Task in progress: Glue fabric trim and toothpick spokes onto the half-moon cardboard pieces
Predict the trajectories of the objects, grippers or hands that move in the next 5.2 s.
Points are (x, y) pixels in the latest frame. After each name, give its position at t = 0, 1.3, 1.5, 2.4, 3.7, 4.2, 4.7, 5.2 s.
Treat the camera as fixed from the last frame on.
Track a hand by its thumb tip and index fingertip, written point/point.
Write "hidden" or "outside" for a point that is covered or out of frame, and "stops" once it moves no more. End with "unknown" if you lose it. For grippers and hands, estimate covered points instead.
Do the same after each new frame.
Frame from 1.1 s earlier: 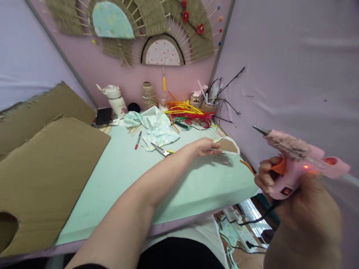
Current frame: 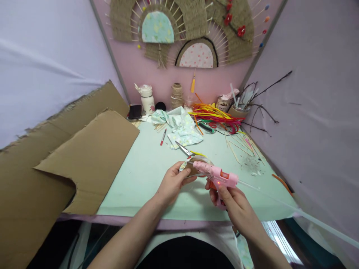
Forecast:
pink hot glue gun: (218, 178) (221, 180) (223, 180) (230, 179) hidden (255, 161) stops
fabric-covered cardboard half-moon: (194, 167) (194, 170) (195, 170) (195, 170) (193, 171) (216, 194) (217, 204) (219, 214)
left hand: (194, 168)/(195, 164) (188, 166)/(194, 164) (189, 166)/(193, 163) (188, 167)/(194, 164) (181, 170)/(187, 166) (206, 195)/(210, 186) (207, 202)/(214, 192) (210, 210)/(218, 203)
right hand: (217, 183)/(209, 190) (220, 184)/(214, 195) (221, 184)/(214, 195) (228, 184)/(221, 195) unknown

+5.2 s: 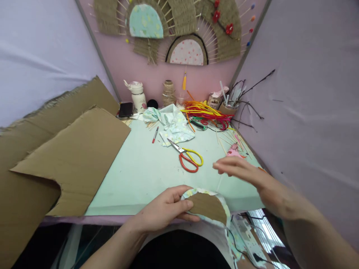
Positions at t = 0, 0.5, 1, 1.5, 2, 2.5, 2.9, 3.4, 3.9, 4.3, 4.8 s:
pink hot glue gun: (236, 152) (236, 152) (236, 152) (236, 152) (236, 152) (236, 152) (236, 152) (236, 152) (236, 155) (239, 153) (221, 163)
fabric-covered cardboard half-moon: (206, 206) (204, 206) (207, 198) (202, 194) (204, 194) (202, 191) (201, 187) (194, 191) (185, 183) (179, 176) (175, 172)
left hand: (198, 203)/(205, 196) (197, 202)/(207, 201) (198, 196)/(206, 191) (194, 191)/(199, 183) (199, 191)/(203, 184) (199, 189)/(202, 184) (196, 187)/(198, 182) (196, 185)/(196, 178) (187, 179)/(184, 170) (180, 173)/(180, 165) (177, 170)/(174, 162)
right hand: (242, 195)/(207, 173) (197, 189)/(205, 196) (206, 168)/(203, 184) (202, 180)/(208, 190) (203, 175)/(206, 188) (200, 178)/(204, 187) (202, 174)/(205, 185) (222, 159)/(213, 159) (238, 162)/(244, 154) (239, 156)/(237, 155) (224, 166)/(214, 173)

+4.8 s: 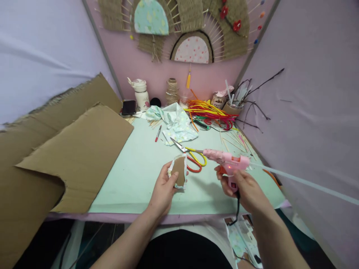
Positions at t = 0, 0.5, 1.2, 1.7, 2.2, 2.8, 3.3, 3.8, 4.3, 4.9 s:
pink hot glue gun: (229, 164) (207, 174) (206, 174) (207, 174) (210, 174) (210, 174) (210, 175) (209, 177) (242, 153) (243, 151)
fabric-covered cardboard half-moon: (179, 171) (179, 173) (180, 173) (180, 174) (180, 174) (179, 170) (178, 170) (179, 170) (178, 173) (188, 179)
left hand: (181, 169)/(177, 161) (180, 171)/(177, 162) (180, 172)/(177, 162) (180, 172)/(177, 162) (180, 172)/(178, 163) (178, 175)/(176, 164) (179, 176)/(177, 163) (178, 175)/(177, 163) (180, 170)/(177, 163) (187, 177)/(187, 167)
right hand: (230, 167)/(218, 173) (209, 181)/(200, 187) (208, 181)/(201, 189) (210, 180)/(203, 189) (212, 180)/(206, 190) (212, 181)/(206, 189) (212, 183)/(208, 194) (211, 184)/(209, 197) (239, 160)/(237, 170) (232, 154)/(227, 155)

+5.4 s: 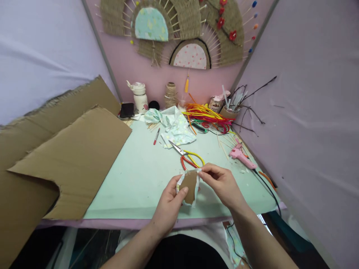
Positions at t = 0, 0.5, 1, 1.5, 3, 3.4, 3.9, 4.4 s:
fabric-covered cardboard half-moon: (188, 186) (192, 191) (192, 193) (199, 201) (199, 202) (196, 204) (194, 196) (189, 196)
left hand: (190, 184)/(188, 175) (193, 187)/(192, 177) (193, 188)/(194, 179) (199, 196)/(201, 184) (198, 200)/(204, 194) (195, 200)/(200, 200) (196, 190)/(195, 190) (187, 177)/(188, 191)
right hand: (200, 171)/(198, 172) (203, 178)/(194, 171) (216, 185)/(202, 166) (229, 184)/(193, 184) (205, 180)/(205, 193) (197, 187)/(203, 193) (196, 181)/(202, 189) (193, 178)/(199, 186)

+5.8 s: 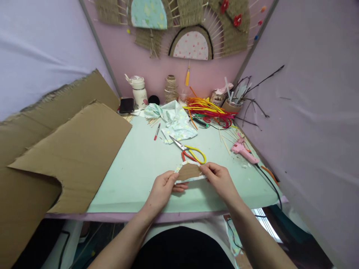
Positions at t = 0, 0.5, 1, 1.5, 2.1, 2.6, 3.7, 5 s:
pink hot glue gun: (241, 149) (241, 149) (241, 149) (241, 149) (241, 148) (243, 146) (215, 178) hidden
fabric-covered cardboard half-moon: (189, 173) (188, 190) (187, 175) (174, 170) (180, 167) (178, 168) (178, 172) (179, 173)
left hand: (183, 170)/(184, 179) (191, 178)/(196, 186) (190, 172)/(192, 164) (166, 159)/(180, 157) (172, 160)/(178, 152) (171, 165)/(172, 152) (187, 182)/(174, 162) (188, 184)/(178, 164)
right hand: (199, 165)/(202, 174) (198, 169)/(199, 179) (195, 167)/(193, 169) (254, 216)/(267, 244) (244, 154)/(248, 148) (242, 151)/(242, 151) (215, 184)/(208, 185) unknown

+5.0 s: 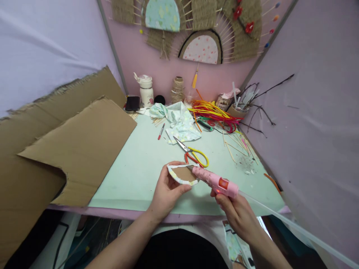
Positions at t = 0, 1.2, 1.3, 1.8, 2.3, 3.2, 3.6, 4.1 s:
pink hot glue gun: hidden (248, 153) (245, 156) (249, 160) stops
fabric-covered cardboard half-moon: (183, 174) (186, 173) (186, 173) (199, 188) (199, 190) (204, 198) (197, 182) (185, 180)
left hand: (192, 185)/(182, 165) (182, 176)/(180, 163) (182, 177)/(180, 162) (193, 202)/(193, 171) (192, 202)/(193, 172) (201, 205)/(201, 185) (198, 189)/(195, 172) (188, 175)/(187, 177)

